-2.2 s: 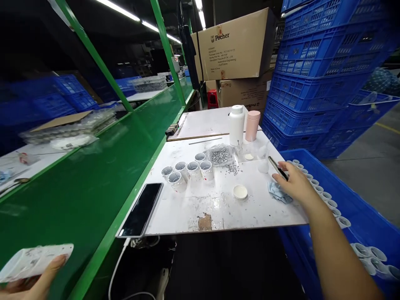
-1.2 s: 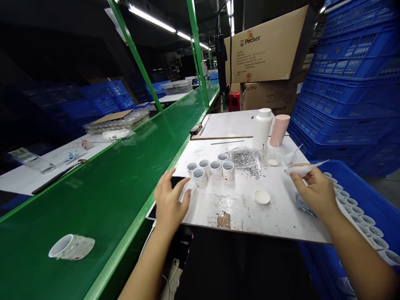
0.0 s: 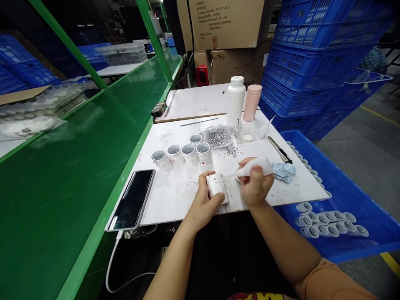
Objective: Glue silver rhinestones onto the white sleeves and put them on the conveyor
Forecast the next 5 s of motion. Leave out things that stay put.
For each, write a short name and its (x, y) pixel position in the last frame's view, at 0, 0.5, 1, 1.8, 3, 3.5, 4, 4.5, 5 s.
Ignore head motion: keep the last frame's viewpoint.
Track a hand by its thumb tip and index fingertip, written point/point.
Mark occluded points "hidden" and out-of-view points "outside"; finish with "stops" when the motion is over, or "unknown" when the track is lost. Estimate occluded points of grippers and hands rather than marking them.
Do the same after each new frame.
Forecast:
translucent glue squeeze bottle: (255, 168) (252, 171) (251, 172) (265, 164) (258, 171) (257, 171) (257, 171) (270, 164) (265, 168)
left hand: (224, 193)/(214, 174) (224, 192)/(216, 174) (225, 193)/(217, 174) (222, 189)/(212, 173) (225, 188)/(225, 178) (226, 189)/(226, 178) (225, 189)/(225, 178) (224, 186)/(220, 173) (226, 191)/(221, 172)
right hand: (255, 166)/(240, 168) (249, 169)/(237, 168) (248, 170)/(236, 170) (271, 159)/(252, 159) (257, 167)/(243, 165) (256, 168)/(243, 165) (256, 169)/(243, 165) (278, 160)/(256, 158) (270, 164)/(251, 163)

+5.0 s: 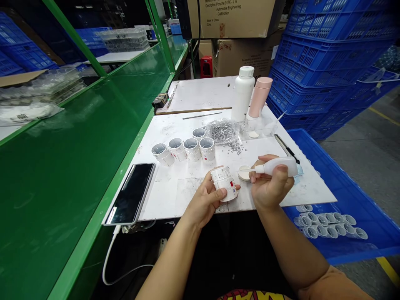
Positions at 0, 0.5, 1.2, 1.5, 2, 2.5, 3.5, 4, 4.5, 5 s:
white printed sleeve: (224, 183) (227, 185) (228, 185) (227, 185) (227, 182) (225, 183) (227, 186) (227, 185) (222, 180) (216, 179)
translucent glue squeeze bottle: (277, 167) (272, 170) (271, 170) (275, 170) (282, 164) (281, 165) (273, 171) (274, 172) (291, 143) (275, 148)
left hand: (230, 190)/(224, 169) (230, 192)/(225, 167) (229, 192)/(226, 168) (230, 192)/(226, 168) (225, 185)/(226, 167) (229, 188)/(226, 168) (229, 190)/(228, 168) (229, 190)/(228, 168) (224, 182)/(223, 165) (217, 181)/(215, 163)
right hand: (282, 164)/(260, 161) (274, 167)/(255, 164) (271, 168)/(253, 164) (278, 166)/(258, 163) (290, 159)/(265, 159) (289, 161)/(265, 160) (272, 169)/(255, 165) (275, 168)/(257, 165) (286, 141)/(282, 136) (275, 143)/(281, 132)

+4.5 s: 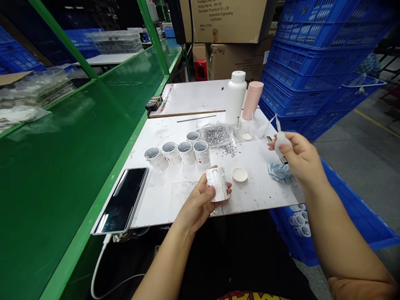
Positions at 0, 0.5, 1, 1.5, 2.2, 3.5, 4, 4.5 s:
translucent glue squeeze bottle: (282, 146) (267, 151) (258, 146) stops
left hand: (217, 186)/(217, 169) (210, 185)/(210, 167) (210, 188)/(211, 167) (212, 190)/(212, 168) (213, 190)/(213, 168) (212, 189)/(213, 168) (208, 200)/(212, 168) (215, 191)/(210, 166)
right hand: (277, 144)/(273, 139) (267, 146)/(272, 135) (242, 153)/(240, 154) (248, 164)/(247, 166) (245, 159)/(244, 160) (240, 173)/(241, 177) stops

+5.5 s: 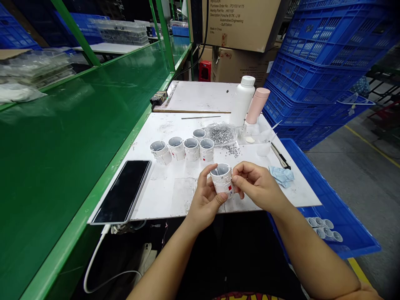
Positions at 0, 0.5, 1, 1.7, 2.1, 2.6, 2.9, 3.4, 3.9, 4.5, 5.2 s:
white printed sleeve: (223, 180) (224, 181) (224, 181) (212, 175) (214, 176) (215, 178) (215, 177) (215, 177) (221, 183) stops
left hand: (229, 193)/(216, 166) (230, 196)/(220, 169) (230, 195)/(220, 169) (216, 180)/(201, 159) (218, 182)/(203, 159) (219, 183)/(205, 159) (220, 184)/(205, 159) (219, 184)/(206, 159) (228, 189)/(214, 160) (212, 174)/(223, 174) (214, 174)/(225, 175)
right hand: (230, 178)/(233, 180) (230, 182)/(238, 181) (232, 181)/(239, 180) (251, 152)/(247, 153) (244, 153)/(241, 157) (247, 166)/(247, 169) (246, 172)/(244, 177) (245, 172)/(243, 177) (251, 164)/(248, 167) (234, 169)/(229, 177) (232, 171)/(230, 178)

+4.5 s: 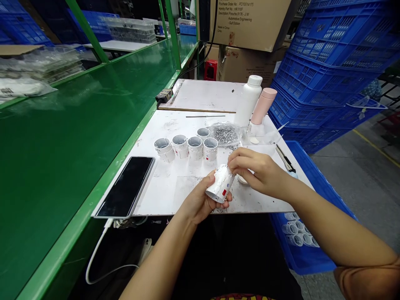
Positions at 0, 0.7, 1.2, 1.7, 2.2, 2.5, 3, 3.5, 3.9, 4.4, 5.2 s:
left hand: (215, 173)/(226, 174) (218, 174)/(228, 175) (220, 177)/(231, 176) (223, 178)/(233, 176) (221, 178)/(232, 174) (222, 178)/(232, 171) (227, 182)/(226, 164) (224, 178)/(220, 163) stops
right hand: (237, 169)/(233, 177) (236, 171)/(233, 178) (238, 174)/(237, 177) (237, 173)/(240, 177) (237, 174)/(240, 178) (241, 167)/(238, 168) (246, 156)/(242, 161) (241, 157)/(239, 159) (244, 157)/(244, 160) (248, 161)/(250, 163) (255, 162)/(253, 165)

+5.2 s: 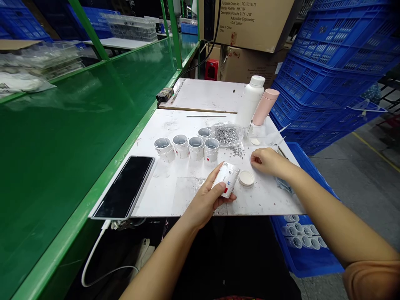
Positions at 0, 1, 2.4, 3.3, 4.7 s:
left hand: (226, 181)/(223, 164) (226, 180)/(223, 164) (230, 194)/(221, 162) (233, 197)/(226, 167) (235, 204)/(225, 165)
right hand: (256, 164)/(255, 166) (248, 173)/(249, 179) (235, 175)/(238, 179) (240, 179)/(247, 182) (240, 191)/(235, 180)

